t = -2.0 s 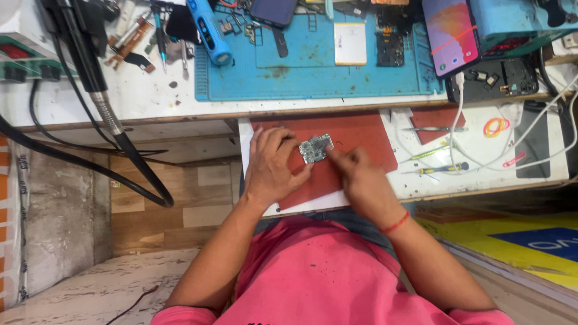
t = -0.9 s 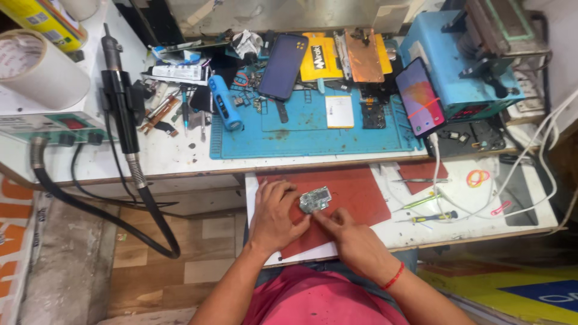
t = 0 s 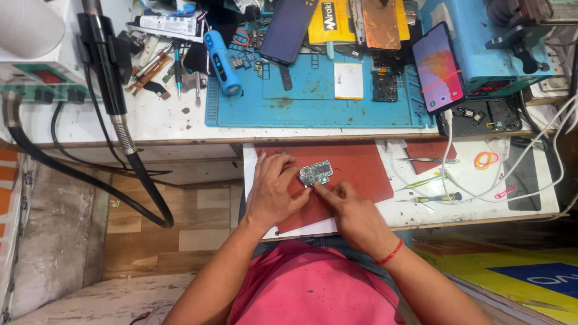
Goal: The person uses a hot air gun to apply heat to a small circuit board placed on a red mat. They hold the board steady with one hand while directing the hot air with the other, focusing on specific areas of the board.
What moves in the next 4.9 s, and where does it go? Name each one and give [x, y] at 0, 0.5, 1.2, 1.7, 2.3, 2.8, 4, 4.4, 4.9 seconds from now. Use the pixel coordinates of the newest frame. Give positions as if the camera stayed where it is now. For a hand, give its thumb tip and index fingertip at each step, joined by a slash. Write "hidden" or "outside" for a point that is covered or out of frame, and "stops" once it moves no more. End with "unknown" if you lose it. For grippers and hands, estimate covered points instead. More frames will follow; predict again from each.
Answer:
purple toothbrush: [312, 182] [318, 167] [325, 163] [320, 175] [324, 175] [323, 164] [311, 186] [323, 165] [315, 179]

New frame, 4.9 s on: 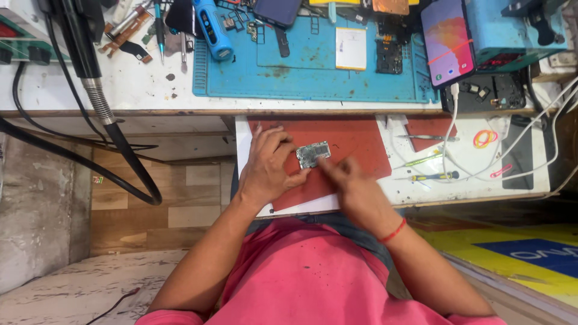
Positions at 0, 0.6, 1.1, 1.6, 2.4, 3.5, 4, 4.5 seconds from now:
purple toothbrush: [316, 159] [325, 155] [324, 144] [327, 138] [312, 162] [327, 151] [323, 159] [338, 141]
right hand: [341, 179]/[325, 155] [343, 183]/[325, 157] [342, 182]/[325, 156] [348, 178]/[331, 151] [344, 187]/[323, 158] [346, 182]/[332, 157] [347, 187]/[334, 157] [341, 148]/[342, 142]

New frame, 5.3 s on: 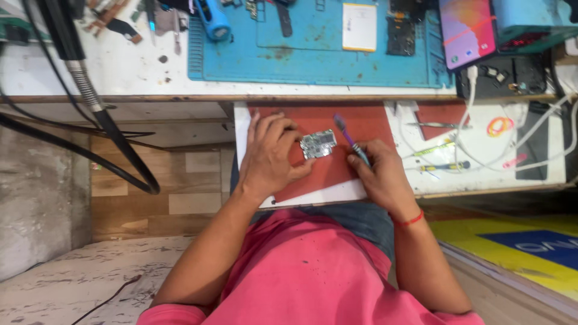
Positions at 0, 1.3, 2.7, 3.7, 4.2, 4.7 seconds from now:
purple toothbrush: [355, 147] [318, 149] [333, 143] [317, 146] [320, 150] [339, 142]
right hand: [355, 155]/[356, 146] [347, 169]/[327, 142] [352, 170]/[331, 143] [348, 169]/[326, 140] [347, 175]/[328, 148] [354, 173]/[338, 140]

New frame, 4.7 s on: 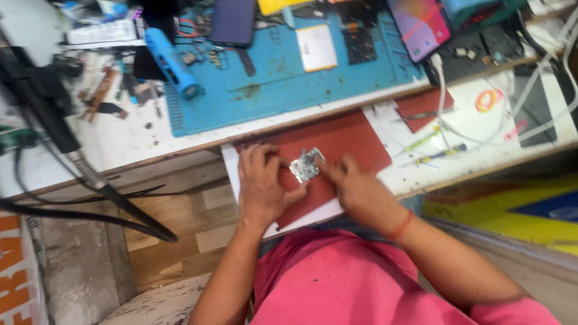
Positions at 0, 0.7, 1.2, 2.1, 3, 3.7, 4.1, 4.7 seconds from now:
purple toothbrush: [319, 163] [312, 168] [310, 152] [310, 162] [303, 172] [304, 178] [310, 160] [313, 169]
right hand: [340, 190]/[317, 162] [336, 191]/[313, 167] [339, 187]/[314, 164] [337, 191]/[313, 165] [331, 188]/[311, 168] [329, 192]/[309, 172] [333, 183]/[315, 161] [333, 190]/[313, 168]

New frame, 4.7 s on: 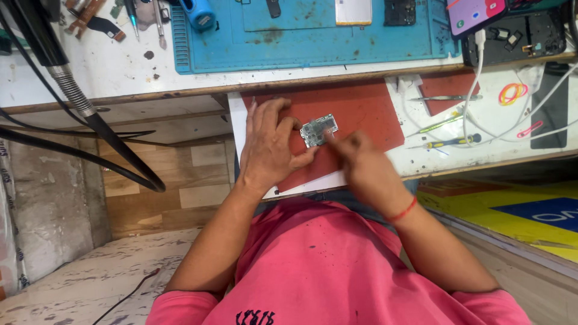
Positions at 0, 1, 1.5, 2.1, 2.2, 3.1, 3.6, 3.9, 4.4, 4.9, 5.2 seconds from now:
purple toothbrush: [323, 134] [330, 128] [323, 125] [318, 120] [314, 136] [320, 134] [316, 142] [317, 138] [318, 137] [316, 133] [323, 115]
right hand: [340, 158]/[324, 132] [338, 158]/[324, 126] [347, 153]/[325, 130] [347, 148]/[327, 119] [342, 154]/[320, 126] [348, 157]/[329, 131] [348, 156]/[329, 132] [343, 157]/[324, 134] [342, 156]/[325, 133] [343, 154]/[320, 125] [345, 155]/[325, 126]

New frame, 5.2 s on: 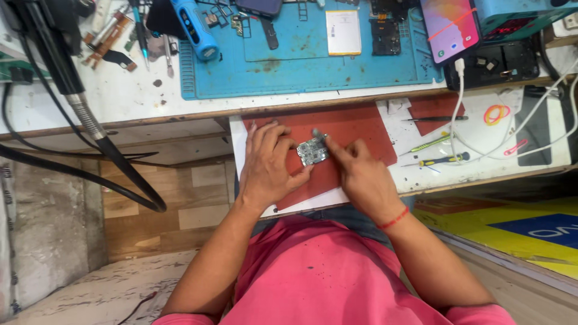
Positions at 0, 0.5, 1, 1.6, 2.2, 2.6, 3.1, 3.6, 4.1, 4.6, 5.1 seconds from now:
purple toothbrush: [321, 137] [316, 138] [319, 148] [315, 150] [313, 152] [326, 133] [325, 144] [316, 154] [315, 154] [390, 137] [411, 132]
black hot air gun: [54, 49] [54, 49] [54, 49] [54, 49] [54, 49] [54, 49] [54, 49] [54, 49] [54, 49] [48, 60] [270, 125]
left hand: [308, 169]/[293, 146] [306, 170]/[292, 144] [305, 168]/[292, 145] [305, 168]/[291, 145] [306, 167]/[293, 144] [308, 168]/[294, 146] [308, 169]/[296, 145] [309, 169]/[295, 146] [313, 171]/[300, 145] [70, 82]/[47, 79] [245, 143]/[230, 123]
right hand: [342, 176]/[322, 148] [338, 172]/[319, 146] [341, 173]/[322, 146] [336, 173]/[317, 149] [341, 172]/[323, 146] [343, 171]/[326, 146] [345, 171]/[326, 145] [344, 177]/[324, 151] [344, 177]/[322, 152] [382, 165]/[393, 141] [353, 178]/[377, 152]

